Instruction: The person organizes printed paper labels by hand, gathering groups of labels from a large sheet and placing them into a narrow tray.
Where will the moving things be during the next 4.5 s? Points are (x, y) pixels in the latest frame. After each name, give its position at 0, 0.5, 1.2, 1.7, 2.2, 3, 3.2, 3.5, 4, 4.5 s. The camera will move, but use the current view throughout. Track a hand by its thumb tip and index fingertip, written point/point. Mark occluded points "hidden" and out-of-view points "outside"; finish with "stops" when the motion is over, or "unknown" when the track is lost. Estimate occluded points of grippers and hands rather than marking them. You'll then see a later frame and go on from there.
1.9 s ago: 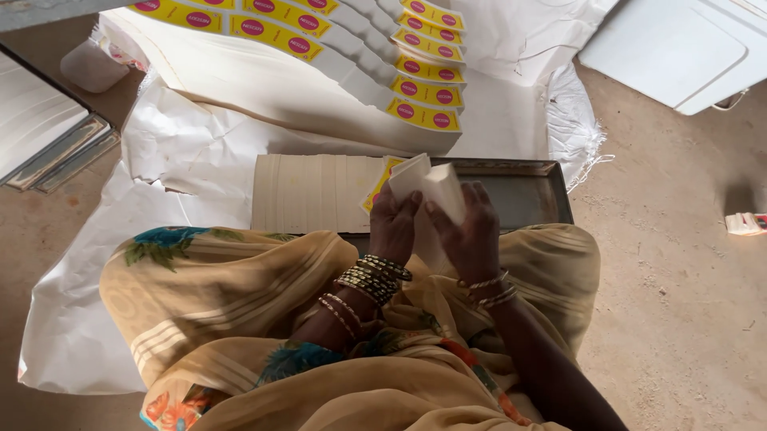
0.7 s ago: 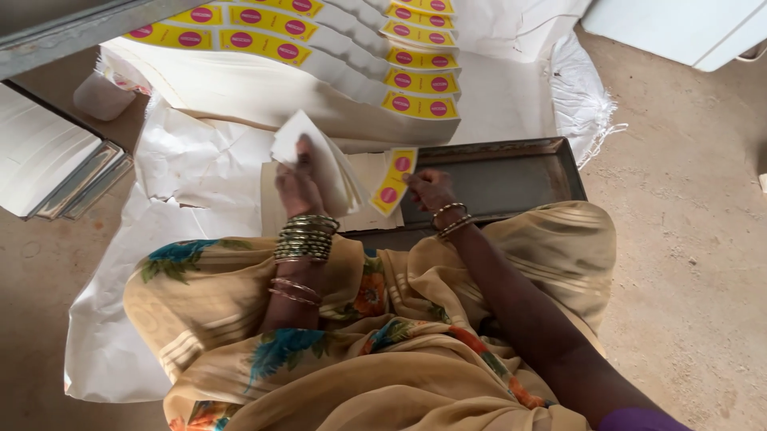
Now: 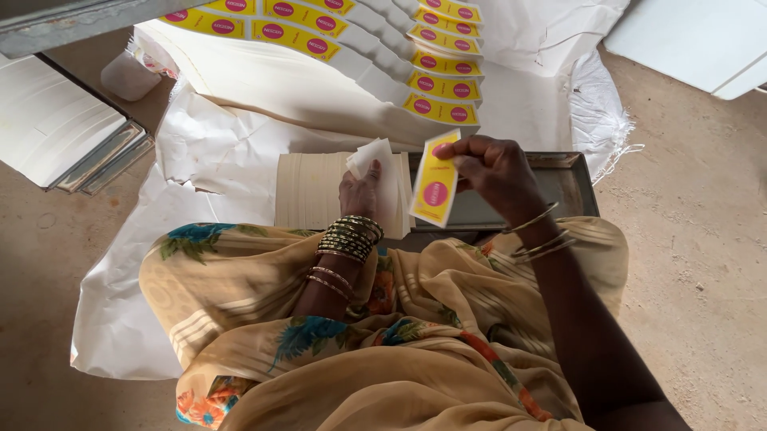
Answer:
stack of paper labels: (376, 177) (381, 183) (432, 180) (612, 250) (606, 265) (586, 256) (587, 256) (577, 252) (598, 255) (578, 254)
single yellow and pink label: (436, 180) (402, 178) hidden hidden hidden hidden hidden hidden hidden hidden
left hand: (376, 159)/(373, 165) (382, 162)/(381, 161) (435, 173)/(425, 154) (589, 250)/(586, 218) (569, 274)/(578, 220) (544, 256)/(569, 215) (535, 267)/(557, 233) (543, 258)/(561, 229) (555, 264)/(566, 239) (557, 263)/(558, 236)
right hand: (455, 157)/(442, 147) (413, 172)/(420, 183) (437, 208)/(435, 182) (619, 277)/(633, 239) (630, 287)/(663, 253) (598, 278)/(628, 222) (611, 283)/(633, 228) (592, 274)/(619, 226) (615, 271)/(640, 228) (601, 282)/(611, 253)

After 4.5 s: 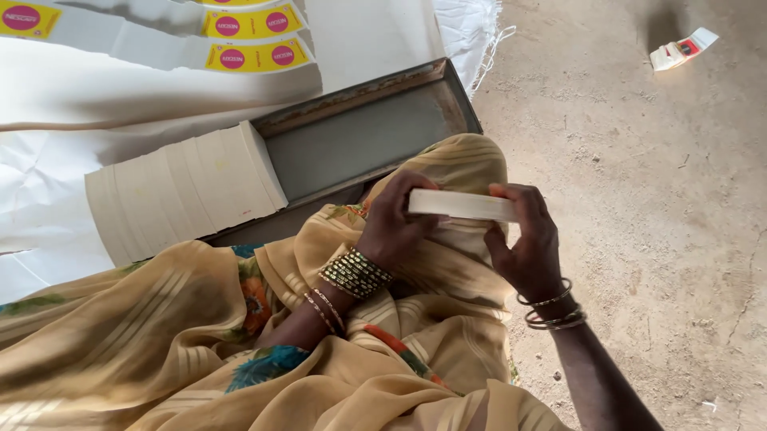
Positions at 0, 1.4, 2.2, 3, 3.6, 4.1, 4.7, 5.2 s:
stack of paper labels: (461, 206) (462, 201) (473, 215) (468, 203) (479, 212) (461, 208) (343, 161) (277, 170)
left hand: (442, 222)/(436, 193) (444, 235)/(407, 153) (424, 226)/(439, 190) (445, 219)/(440, 183) (477, 232)/(474, 195) (406, 236)/(408, 209) (330, 218)/(321, 194) (330, 252)/(313, 234)
right hand: (490, 227)/(493, 196) (481, 222)/(508, 176) (485, 225)/(496, 199) (489, 223)/(498, 167) (477, 230)/(487, 197) (487, 212)/(490, 183) (346, 159)/(356, 152) (262, 154)/(285, 143)

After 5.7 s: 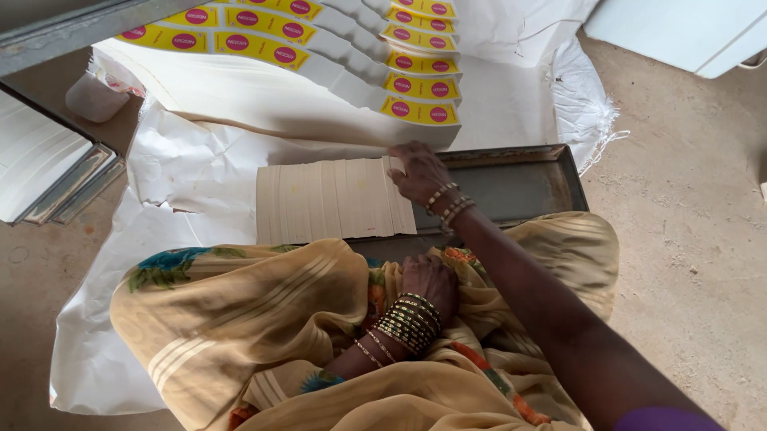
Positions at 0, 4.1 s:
left hand: (449, 288)/(439, 282) (388, 101)/(366, 93)
right hand: (388, 175)/(397, 150) (671, 201)/(655, 199)

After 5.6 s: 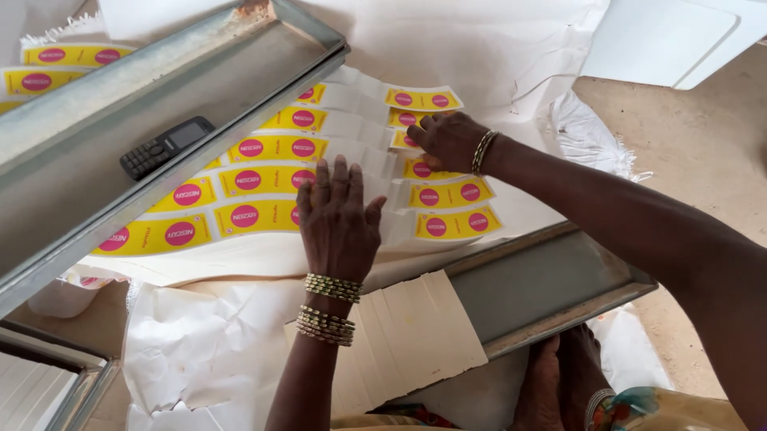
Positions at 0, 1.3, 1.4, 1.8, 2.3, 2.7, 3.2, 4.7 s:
bunch of paper labels: (416, 120) (415, 122) (414, 118) (417, 128) (410, 104) (403, 129) (433, 89) (503, 268)
left hand: (379, 197)/(353, 168) (368, 204)/(344, 173) (370, 205)/(345, 173) (366, 207)/(342, 176) (365, 208)/(341, 177) (360, 209)/(335, 178) (368, 206)/(342, 175) (491, 261)/(480, 257)
right hand: (426, 159)/(421, 138) (429, 133)/(401, 113) (425, 124)/(400, 108) (419, 144)/(397, 120) (425, 119)/(407, 100) (415, 147)/(394, 126) (440, 104)/(446, 65) (529, 264)/(497, 244)

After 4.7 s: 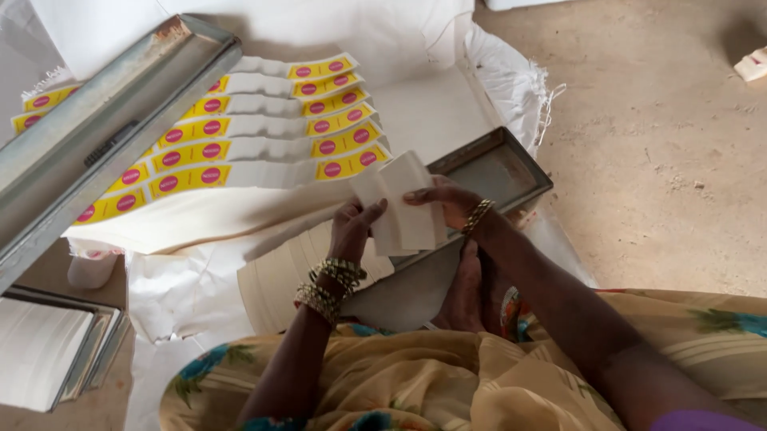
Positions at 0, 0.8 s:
bunch of paper labels: (399, 206) (341, 207)
left hand: (382, 202)/(383, 201) (329, 204)/(340, 197)
right hand: (411, 197)/(397, 188) (435, 153)/(432, 152)

